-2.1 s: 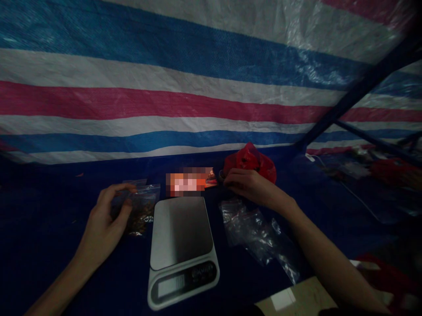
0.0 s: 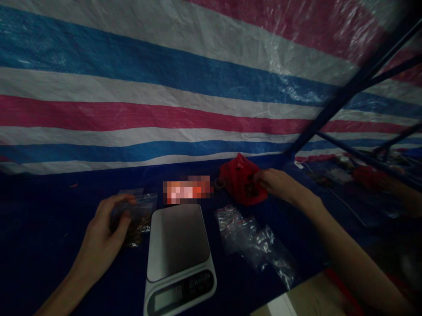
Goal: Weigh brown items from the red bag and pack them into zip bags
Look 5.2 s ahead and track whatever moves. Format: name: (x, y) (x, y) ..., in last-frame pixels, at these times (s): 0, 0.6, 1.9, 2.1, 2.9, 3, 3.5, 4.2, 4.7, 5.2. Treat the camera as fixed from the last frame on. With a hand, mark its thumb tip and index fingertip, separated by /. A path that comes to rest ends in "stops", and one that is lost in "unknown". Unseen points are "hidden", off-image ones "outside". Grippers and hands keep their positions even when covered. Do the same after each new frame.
right hand: (262, 180)/(254, 184) (261, 184)/(256, 187) (223, 179)/(219, 188) (220, 181)/(218, 189) (221, 182)/(218, 189) (220, 182)/(218, 188) (224, 178)/(219, 185) (227, 195)/(223, 198) (213, 188)/(213, 189) (219, 179)/(217, 182)

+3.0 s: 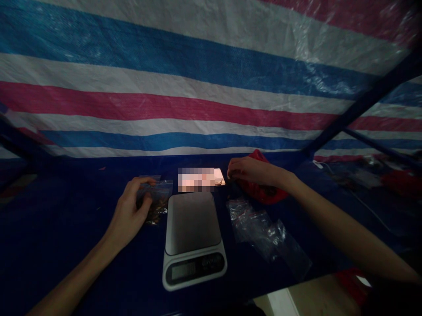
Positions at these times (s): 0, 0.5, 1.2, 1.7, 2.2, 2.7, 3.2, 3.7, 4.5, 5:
right hand: (233, 174)/(230, 181) (237, 170)/(232, 177) (238, 188)/(235, 191) (225, 180)/(225, 181) (232, 172)/(230, 174) (231, 200)/(225, 202) (236, 171)/(232, 172) unknown

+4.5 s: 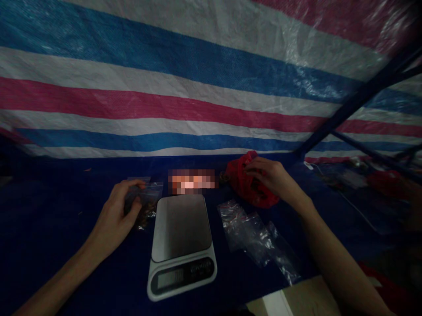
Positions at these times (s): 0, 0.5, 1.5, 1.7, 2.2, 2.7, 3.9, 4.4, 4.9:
left hand: (139, 196)/(144, 186) (139, 196)/(143, 186) (140, 197)/(145, 187) (140, 197)/(145, 188) (143, 199)/(146, 190) (138, 196)/(141, 189) (121, 189)/(127, 176) (127, 192)/(135, 179) (131, 193)/(137, 180)
right hand: (249, 171)/(243, 173) (228, 172)/(224, 178) (236, 169)/(225, 169) (241, 177)/(225, 174) (234, 178)/(220, 174) (239, 178)/(224, 177) (230, 184)/(229, 185) (229, 182)/(227, 182) (226, 173)/(221, 173)

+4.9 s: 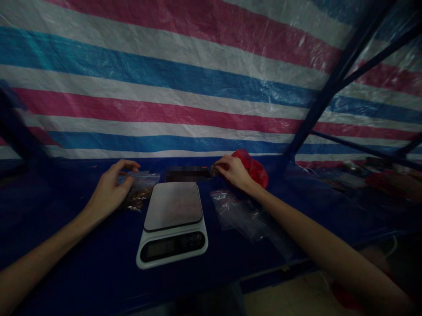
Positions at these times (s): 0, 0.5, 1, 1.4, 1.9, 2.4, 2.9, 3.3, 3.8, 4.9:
left hand: (131, 177)/(138, 168) (131, 177)/(137, 167) (132, 176)/(138, 168) (133, 178)/(139, 169) (130, 177)/(137, 168) (123, 171)/(129, 161) (157, 176)/(168, 169) (130, 176)/(138, 168) (145, 186)/(155, 180) (142, 182)/(148, 171)
right hand: (218, 165)/(214, 166) (231, 164)/(218, 163) (217, 180)/(214, 181) (223, 164)/(221, 166) (223, 167)/(216, 168) (213, 172)/(207, 155) (214, 181)/(210, 154) (216, 171)/(217, 150) (216, 176)/(214, 157) (219, 171)/(217, 165)

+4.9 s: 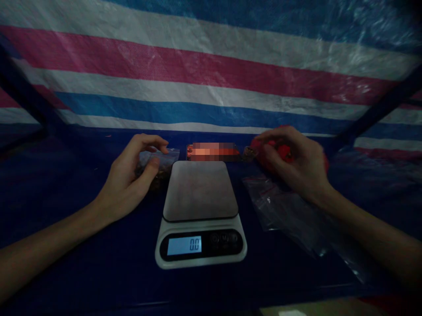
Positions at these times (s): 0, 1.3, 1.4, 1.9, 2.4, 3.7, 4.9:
small clear plastic cup: (249, 154) (213, 188) (213, 188) (213, 188) (213, 188) (220, 172) (211, 178)
small clear zip bag: hidden (268, 195) (266, 193) (244, 115) (210, 133) (197, 174) (194, 179)
portion of dried brown pieces: (249, 152) (213, 179) (213, 179) (213, 179) (213, 179) (220, 168) (208, 178)
left hand: (159, 159)/(166, 145) (163, 162)/(173, 148) (161, 154)/(170, 139) (245, 139)/(261, 114) (218, 140)/(222, 134) (200, 174)/(206, 156) (203, 185)/(206, 177)
right hand: (263, 152)/(261, 143) (277, 201)/(267, 191) (271, 197)/(269, 195) (268, 118)/(256, 120) (230, 152)/(203, 143) (219, 184)/(214, 154) (213, 189)/(205, 171)

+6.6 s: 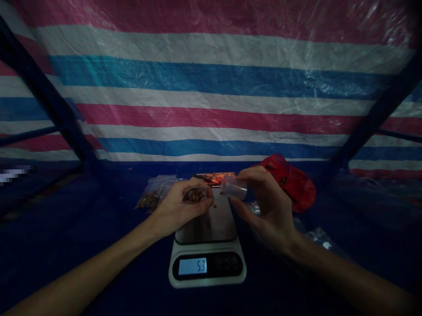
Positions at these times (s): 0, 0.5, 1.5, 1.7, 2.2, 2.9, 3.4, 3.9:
small clear plastic cup: (235, 187) (246, 167) (252, 182) (251, 182) (213, 173) (243, 163) (244, 174) (246, 187)
small clear zip bag: (194, 195) (184, 194) (184, 195) (183, 195) (188, 190) (177, 190) (180, 188) (188, 199)
portion of dried brown pieces: (194, 195) (180, 200) hidden hidden (187, 191) (182, 189) (179, 188) (187, 200)
left hand: (215, 202)/(212, 201) (196, 179)/(195, 183) (197, 188)/(193, 189) (202, 190)/(197, 191) (206, 193)/(202, 193) (201, 182)/(197, 183) (201, 184)/(198, 187) (205, 198)/(206, 197)
right hand: (231, 198)/(236, 180) (247, 167)/(242, 158) (251, 191)/(245, 180) (247, 191)/(246, 182) (206, 182)/(206, 165) (238, 165)/(232, 156) (241, 192)/(243, 193) (216, 235)/(217, 240)

